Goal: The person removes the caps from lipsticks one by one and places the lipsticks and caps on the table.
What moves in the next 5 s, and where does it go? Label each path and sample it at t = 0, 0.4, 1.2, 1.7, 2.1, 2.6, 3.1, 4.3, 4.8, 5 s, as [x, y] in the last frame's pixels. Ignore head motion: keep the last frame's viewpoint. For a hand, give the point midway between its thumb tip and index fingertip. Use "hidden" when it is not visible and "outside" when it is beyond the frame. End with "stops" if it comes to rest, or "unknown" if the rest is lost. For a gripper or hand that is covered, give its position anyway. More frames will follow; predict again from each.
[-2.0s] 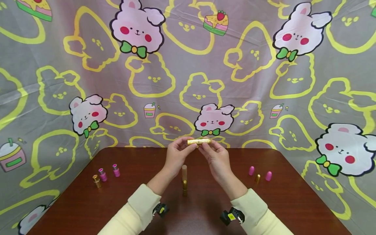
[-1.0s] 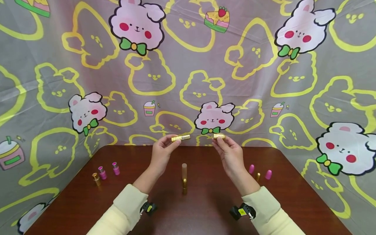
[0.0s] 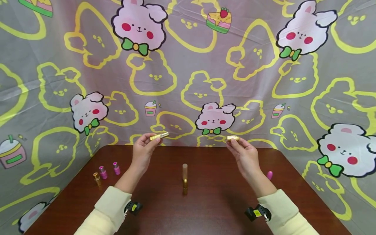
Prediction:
gold lipstick body: [159, 136] [153, 137] [143, 140] [141, 143] [140, 146] [140, 149] [140, 153] [141, 160] stops
gold lipstick cap: [233, 138] [238, 139] [251, 144] [255, 150] [256, 155] [259, 159] [263, 165] [265, 179] stops
left hand: [157, 138] [151, 138] [144, 138] [141, 143] [141, 145] [140, 148] [140, 153] [140, 161] stops
right hand: [232, 138] [237, 139] [249, 145] [253, 151] [255, 155] [258, 160] [262, 167] [266, 182] stops

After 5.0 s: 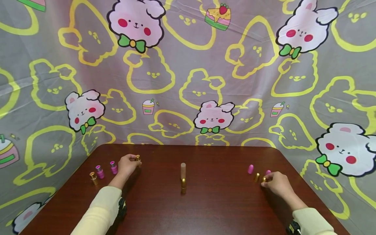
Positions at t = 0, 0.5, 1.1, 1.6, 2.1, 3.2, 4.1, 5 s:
right hand: [264, 184] [264, 185] [264, 186] [263, 185] [264, 186] [265, 179] [218, 175] [184, 185]

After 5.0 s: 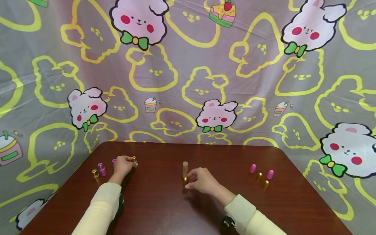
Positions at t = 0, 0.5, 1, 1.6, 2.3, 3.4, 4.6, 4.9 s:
gold lipstick body: [185, 185] [185, 186] [187, 185] [194, 181] [200, 177] [201, 157] [202, 140] [201, 139]
gold lipstick cap: [185, 180] [185, 180] [187, 179] [196, 174] [204, 170] [211, 153] [213, 138] [213, 138]
left hand: [134, 164] [134, 164] [134, 164] [134, 164] [132, 159] [139, 143] [177, 141] [184, 141]
right hand: [187, 184] [184, 186] [187, 185] [194, 180] [201, 176] [207, 157] [209, 141] [208, 140]

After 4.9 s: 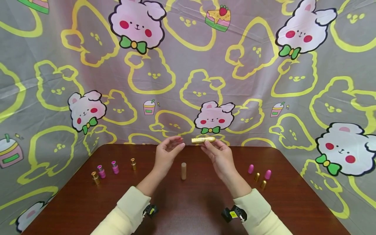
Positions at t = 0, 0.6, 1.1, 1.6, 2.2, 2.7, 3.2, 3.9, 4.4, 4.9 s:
gold lipstick body: [199, 140] [196, 139] [194, 139] [194, 139] [193, 140] [185, 138] [182, 138] [174, 139] [168, 140] [161, 142]
gold lipstick cap: [210, 139] [208, 138] [205, 138] [205, 139] [205, 140] [212, 139] [214, 139] [220, 141] [227, 143] [236, 145]
left hand: [182, 142] [191, 142] [194, 140] [193, 140] [192, 141] [182, 141] [179, 140] [171, 141] [165, 141] [160, 141]
right hand: [205, 140] [203, 139] [201, 139] [200, 139] [199, 140] [208, 140] [210, 140] [217, 142] [223, 145] [232, 146]

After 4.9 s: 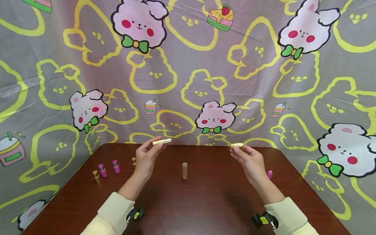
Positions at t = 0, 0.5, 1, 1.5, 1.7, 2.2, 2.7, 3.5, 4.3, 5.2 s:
gold lipstick body: [162, 142] [151, 144] [143, 147] [136, 148] [132, 149] [123, 153] [122, 158] [125, 164] [127, 167] [127, 169]
gold lipstick cap: [237, 145] [250, 145] [264, 149] [272, 154] [273, 156] [279, 163] [278, 170] [276, 178] [273, 181] [274, 182]
left hand: [161, 141] [152, 143] [143, 147] [136, 147] [133, 148] [124, 151] [122, 158] [123, 165] [125, 168] [126, 171]
right hand: [234, 146] [246, 147] [261, 150] [272, 156] [274, 159] [280, 167] [280, 173] [276, 183] [274, 186] [275, 188]

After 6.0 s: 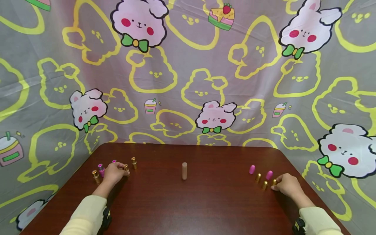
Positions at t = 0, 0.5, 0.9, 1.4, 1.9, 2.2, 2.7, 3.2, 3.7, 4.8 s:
beige lipstick tube: [184, 171] [184, 171] [184, 171] [184, 171] [184, 171] [184, 171] [184, 171] [185, 171] [185, 171] [188, 158]
right hand: [275, 188] [278, 178] [265, 169] [235, 164] [211, 167] [198, 168] [185, 169] [182, 170] [182, 170] [188, 158]

